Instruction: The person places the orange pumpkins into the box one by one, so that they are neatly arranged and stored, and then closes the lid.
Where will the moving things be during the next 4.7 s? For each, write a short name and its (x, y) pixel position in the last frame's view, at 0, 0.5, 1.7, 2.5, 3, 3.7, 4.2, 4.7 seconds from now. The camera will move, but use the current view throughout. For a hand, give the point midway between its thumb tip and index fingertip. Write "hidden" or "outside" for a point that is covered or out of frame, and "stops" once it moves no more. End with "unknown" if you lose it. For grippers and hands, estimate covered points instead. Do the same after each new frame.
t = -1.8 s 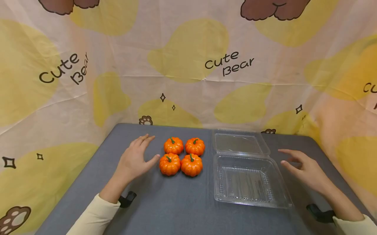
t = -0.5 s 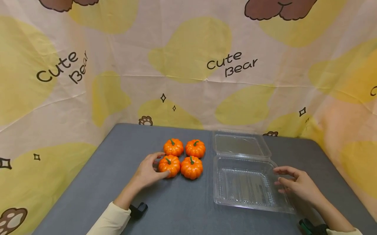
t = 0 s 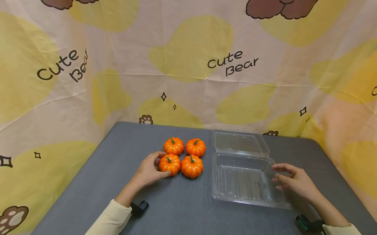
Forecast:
small orange pumpkin: (170, 164) (165, 159) (212, 158) (247, 175) (258, 183) (262, 187) stops
left hand: (166, 164) (160, 159) (207, 157) (245, 174) (256, 182) (259, 187) (260, 187) (258, 183)

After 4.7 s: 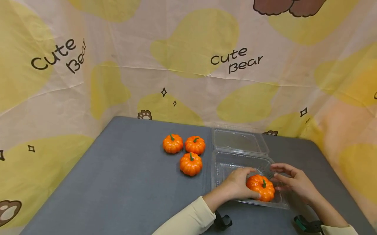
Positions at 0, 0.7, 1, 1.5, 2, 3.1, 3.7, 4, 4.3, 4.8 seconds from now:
small orange pumpkin: (191, 164) (191, 164) (191, 164) (191, 164) (192, 164) (192, 165) (198, 163) (210, 164) (222, 167) (233, 176)
left hand: (257, 184) (240, 170) (224, 166) (196, 162) (188, 163) (187, 164) (194, 164) (204, 163) (216, 165) (229, 174)

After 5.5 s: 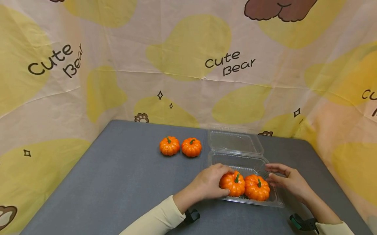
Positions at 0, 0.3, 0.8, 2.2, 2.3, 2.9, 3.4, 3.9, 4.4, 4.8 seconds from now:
left hand: (230, 182) (229, 183) (227, 183) (226, 166) (224, 164) (202, 147) (181, 141) (168, 139) (165, 142) (165, 143)

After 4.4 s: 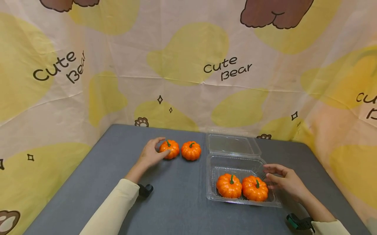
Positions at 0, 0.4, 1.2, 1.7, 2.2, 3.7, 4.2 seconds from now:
small orange pumpkin: (170, 149) (169, 149) (169, 149) (169, 144) (180, 141) (239, 158) (245, 162)
left hand: (165, 145) (165, 146) (164, 146) (164, 142) (176, 140) (236, 155) (243, 159)

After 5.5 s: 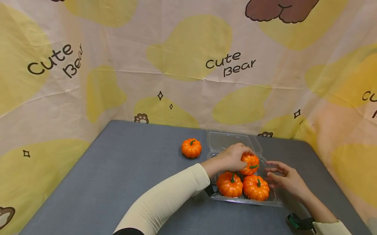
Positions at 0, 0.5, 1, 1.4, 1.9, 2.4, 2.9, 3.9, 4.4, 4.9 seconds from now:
left hand: (249, 161) (247, 162) (245, 164) (244, 163) (245, 163) (239, 157) (225, 143) (192, 137) (187, 142) (187, 145)

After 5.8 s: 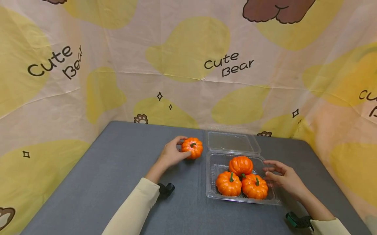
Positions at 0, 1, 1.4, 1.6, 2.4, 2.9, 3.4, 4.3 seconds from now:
small orange pumpkin: (192, 148) (212, 151) (218, 155) (220, 157) (222, 162) stops
left hand: (187, 146) (208, 150) (214, 155) (216, 157) (219, 161) (217, 161) (217, 161) (216, 157)

